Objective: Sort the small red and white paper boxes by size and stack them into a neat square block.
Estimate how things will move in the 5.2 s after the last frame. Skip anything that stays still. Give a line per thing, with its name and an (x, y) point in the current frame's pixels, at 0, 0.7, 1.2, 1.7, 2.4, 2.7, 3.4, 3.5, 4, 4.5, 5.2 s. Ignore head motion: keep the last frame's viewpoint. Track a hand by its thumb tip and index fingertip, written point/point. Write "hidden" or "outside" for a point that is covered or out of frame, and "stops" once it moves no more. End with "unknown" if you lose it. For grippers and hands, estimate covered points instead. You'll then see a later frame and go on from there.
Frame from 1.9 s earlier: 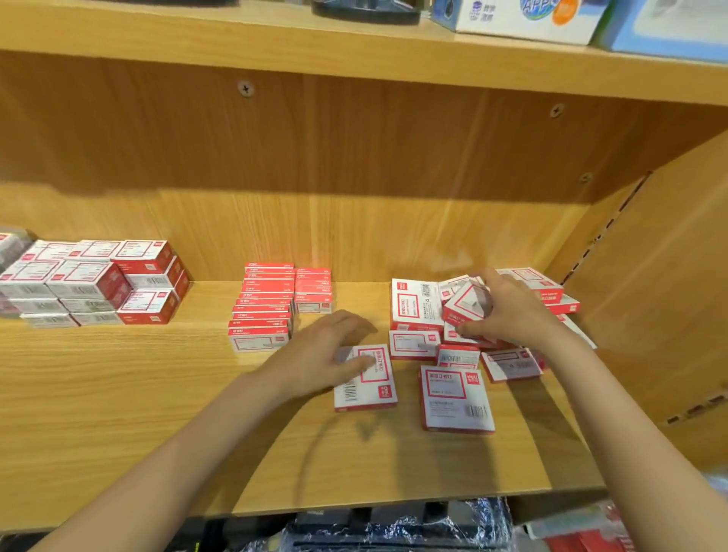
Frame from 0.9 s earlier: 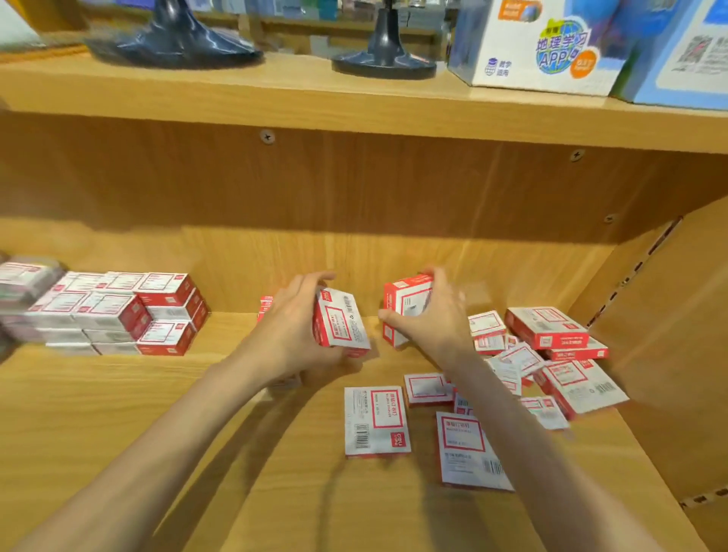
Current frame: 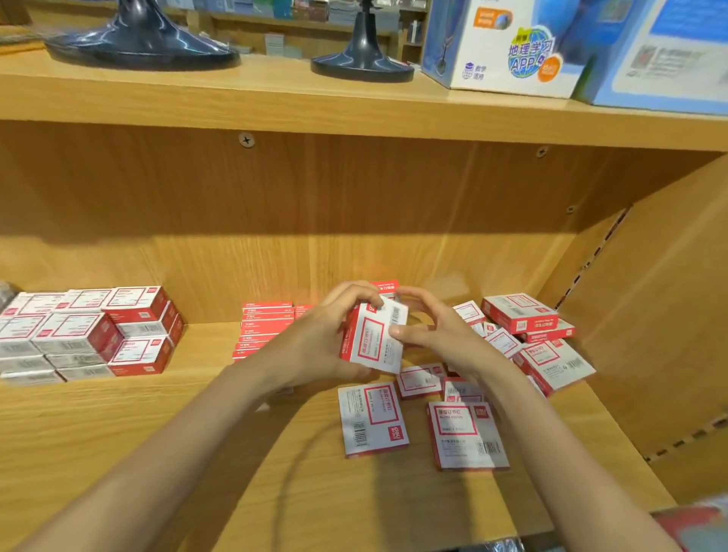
large red and white staple box: (375, 335) (384, 325) (372, 318) (365, 323) (366, 333) (366, 333) (368, 318) stops
large red and white staple box: (387, 289) (387, 289) (387, 289) (369, 283) (393, 299) (394, 308) (364, 290) stops
large red and white staple box: (372, 418) (372, 418) (372, 418) (372, 418) (372, 418) (372, 418) (372, 418) (372, 418) (372, 418) (371, 403) (363, 385)
large red and white staple box: (468, 435) (468, 435) (468, 435) (468, 435) (468, 435) (468, 435) (468, 435) (468, 435) (468, 435) (468, 435) (442, 402)
left hand: (374, 370)/(384, 307) (349, 335)/(350, 282) (358, 323)/(351, 291) (348, 324)/(349, 281) (343, 332)/(339, 295) (344, 332)/(339, 303) (353, 321)/(342, 299) (347, 319)/(334, 293) (342, 330)/(338, 307) (369, 437)/(361, 374) (388, 411)/(366, 364)
right hand: (387, 331)/(389, 292) (384, 321)/(369, 289) (383, 318)/(389, 297) (381, 295)/(375, 277) (392, 295)/(396, 272) (396, 309)/(384, 296) (396, 299)/(381, 288) (391, 312)/(382, 290) (385, 326)/(391, 295) (414, 449)/(407, 372) (427, 440)/(440, 366)

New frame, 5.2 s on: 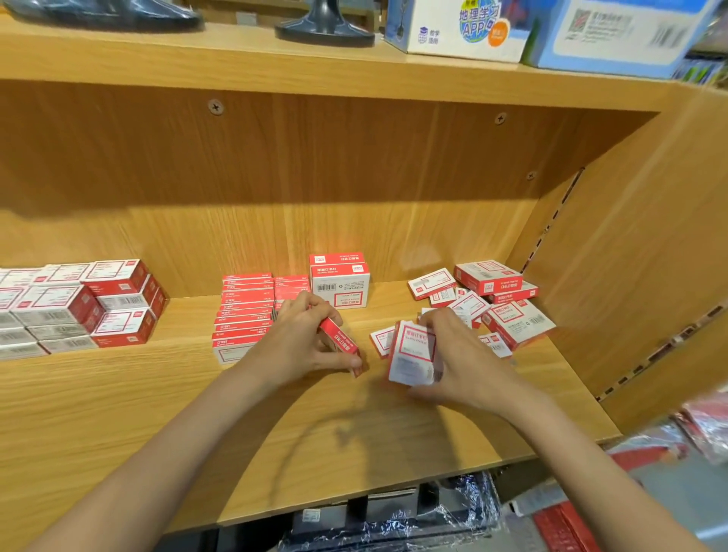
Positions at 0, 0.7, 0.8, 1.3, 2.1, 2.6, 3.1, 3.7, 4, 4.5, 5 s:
large red and white staple box: (340, 343) (352, 339) (353, 339) (359, 325) (391, 277) stops
large red and white staple box: (413, 354) (390, 322) (373, 317) (373, 301) (387, 255) stops
medium red and white staple box: (383, 340) (383, 340) (383, 340) (383, 340) (383, 340) (399, 336) (387, 335) (368, 331) (366, 327) (355, 327) (259, 356)
medium red and white staple box: (446, 313) (446, 313) (446, 313) (446, 313) (446, 313) (447, 318) (466, 322) (431, 310) (381, 339) (358, 339) (253, 375)
left hand: (363, 363)/(343, 324) (342, 342)/(346, 324) (339, 337)/(339, 318) (326, 317)/(324, 301) (329, 308)/(336, 293) (406, 331)/(399, 302) (393, 335)/(381, 308) (355, 335)/(359, 316) (354, 363)/(354, 316) (348, 354)/(344, 321) (249, 391)/(226, 326)
right hand: (400, 388)/(411, 323) (389, 315)/(384, 292) (371, 312)/(361, 293) (363, 324)/(370, 298) (412, 273)/(408, 244) (446, 327)/(438, 304) (467, 329)/(462, 318) (428, 323)/(417, 280) (380, 340)/(375, 303) (363, 346)/(363, 318) (271, 385)/(281, 351)

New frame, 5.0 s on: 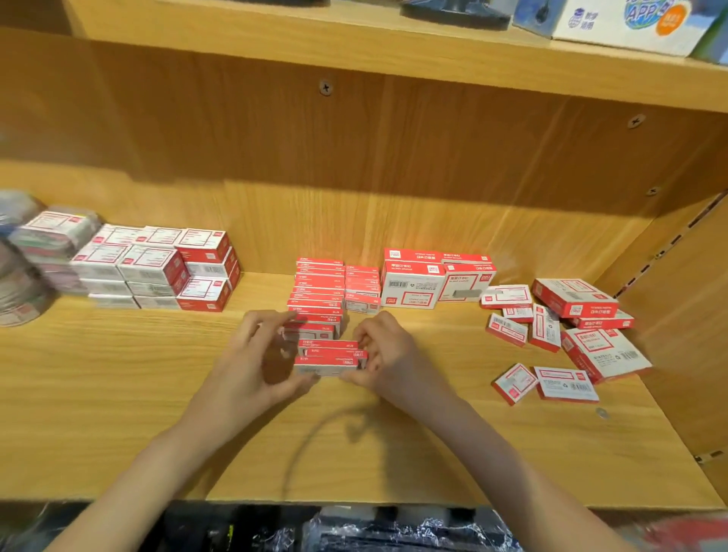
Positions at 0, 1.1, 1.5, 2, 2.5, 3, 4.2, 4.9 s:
medium red and white staple box: (329, 345) (314, 340) stops
medium red and white staple box: (326, 364) (312, 356) stops
medium red and white staple box: (565, 384) (565, 384) (565, 384) (549, 389) (540, 390) (540, 390) (453, 378) (376, 393)
medium red and white staple box: (506, 296) (506, 296) (506, 296) (506, 296) (506, 296) (518, 299) (469, 371) (371, 363)
medium red and white staple box: (546, 327) (546, 327) (546, 327) (546, 327) (542, 353) (545, 351) (466, 376) (375, 378)
small red and white staple box: (514, 384) (514, 384) (514, 384) (497, 381) (465, 354) hidden hidden (418, 352)
left hand: (319, 378)/(303, 310) (298, 364)/(293, 295) (311, 319)/(312, 278) (516, 403)/(496, 352) (494, 362)/(495, 337) (508, 394)/(509, 373) (457, 393)/(444, 356) (315, 380)/(310, 333)
right hand: (337, 375)/(349, 343) (324, 354)/(329, 297) (407, 343)/(410, 304) (538, 395)/(526, 361) (550, 343)/(535, 333) (533, 307)/(522, 294) (453, 390)/(442, 343) (372, 398)/(358, 344)

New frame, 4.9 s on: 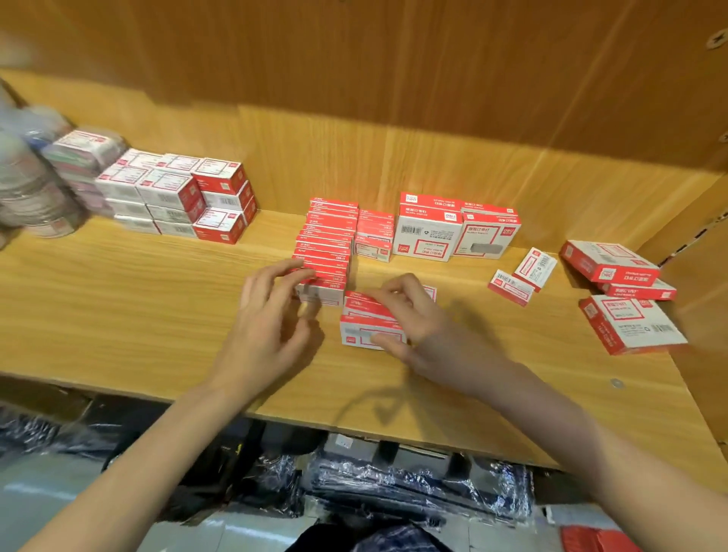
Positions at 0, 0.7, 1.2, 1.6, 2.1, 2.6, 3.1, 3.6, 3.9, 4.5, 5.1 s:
medium red and white staple box: (373, 331) (309, 316) stops
medium red and white staple box: (372, 303) (312, 300) hidden hidden hidden hidden hidden hidden hidden hidden hidden
medium red and white staple box: (372, 315) (308, 307) hidden hidden hidden hidden hidden hidden hidden hidden hidden
medium red and white staple box: (536, 267) (536, 267) (536, 267) (518, 298) (481, 265) (311, 325) (295, 324) (295, 324) (296, 323) (292, 318) (292, 318)
small red and white staple box: (512, 287) (512, 287) (505, 285) (493, 336) stops
left hand: (313, 311)/(313, 267) (308, 324)/(291, 255) (397, 285)/(410, 245) (426, 308)/(443, 287) (372, 279)/(378, 261) (269, 306)/(295, 268) (294, 234)/(299, 215) (304, 230)/(319, 223) (298, 226)/(307, 214) (311, 218)/(337, 216) (303, 209)/(314, 199)
right hand: (368, 335)/(360, 283) (303, 319)/(337, 251) (485, 287)/(521, 251) (515, 315)/(516, 314) (462, 289)/(478, 267) (310, 329)/(323, 290) (307, 259)/(341, 222) (322, 247)/(343, 211) (329, 237)/(351, 205) (332, 238)/(350, 203) (333, 217)/(350, 190)

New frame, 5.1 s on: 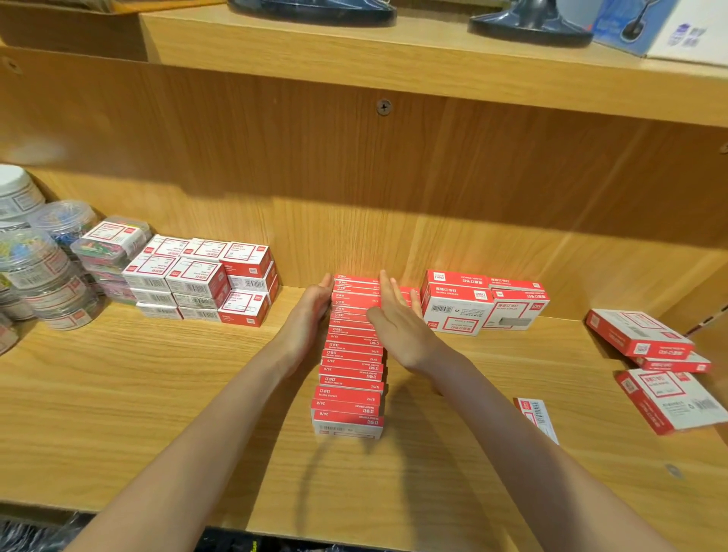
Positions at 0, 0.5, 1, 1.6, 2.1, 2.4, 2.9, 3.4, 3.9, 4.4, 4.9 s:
small red and white staple box: (467, 387) (467, 387) (467, 387) (467, 387) (467, 387) (467, 387) (467, 387) (467, 387) (548, 386) (490, 373) (406, 332)
small red and white staple box: (538, 418) (538, 418) (538, 418) (538, 418) (538, 418) (538, 418) (538, 418) (538, 418) (538, 418) (495, 386) (403, 342)
left hand: (331, 290)/(338, 276) (337, 285)/(348, 280) (344, 292)/(349, 285) (338, 285)/(359, 294) (336, 272)/(362, 285) (325, 289)/(347, 291) (326, 343)/(359, 349) (331, 318)/(353, 299) (465, 364)/(480, 353) (402, 331)/(411, 322) (385, 335)/(380, 317)
right hand: (367, 302)/(379, 270) (370, 306)/(383, 269) (368, 336)/(377, 295) (370, 315)/(380, 280) (373, 312)/(384, 278) (388, 317)/(399, 279) (353, 379)/(377, 332) (408, 354)/(414, 323) (524, 377)/(554, 376) (479, 384)/(490, 361) (407, 350)/(402, 328)

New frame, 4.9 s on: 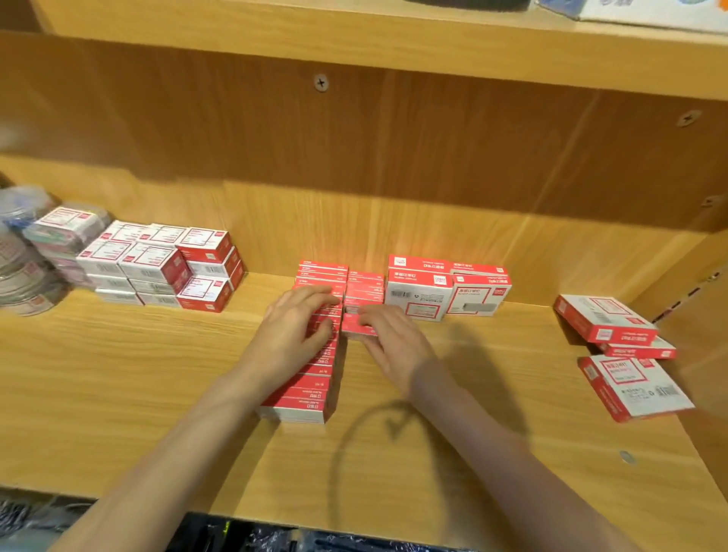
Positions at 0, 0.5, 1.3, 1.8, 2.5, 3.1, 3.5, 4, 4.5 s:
large red and white staple box: (605, 319) (605, 319) (567, 336) (506, 382) (488, 367) stops
large red and white staple box: (638, 347) (638, 347) (638, 347) (605, 335) (588, 321) (566, 403) (563, 408) stops
large red and white staple box: (636, 387) (636, 387) (636, 387) (636, 387) (636, 387) (636, 387) (624, 381) (573, 338) (467, 305)
left hand: (336, 321)/(338, 302) (333, 319)/(338, 298) (475, 348)/(480, 332) (520, 412)/(511, 343) (502, 392)/(485, 323) (500, 387)/(490, 325) (500, 389)/(490, 325) (510, 340)/(499, 318) (441, 328)/(429, 285)
right hand: (364, 336)/(360, 314) (374, 332)/(365, 309) (559, 365)/(589, 340) (603, 349)/(633, 322) (596, 311)/(595, 301) (570, 378)/(565, 371) (611, 380)/(628, 364) (541, 369)/(560, 296) (475, 319)/(476, 286)

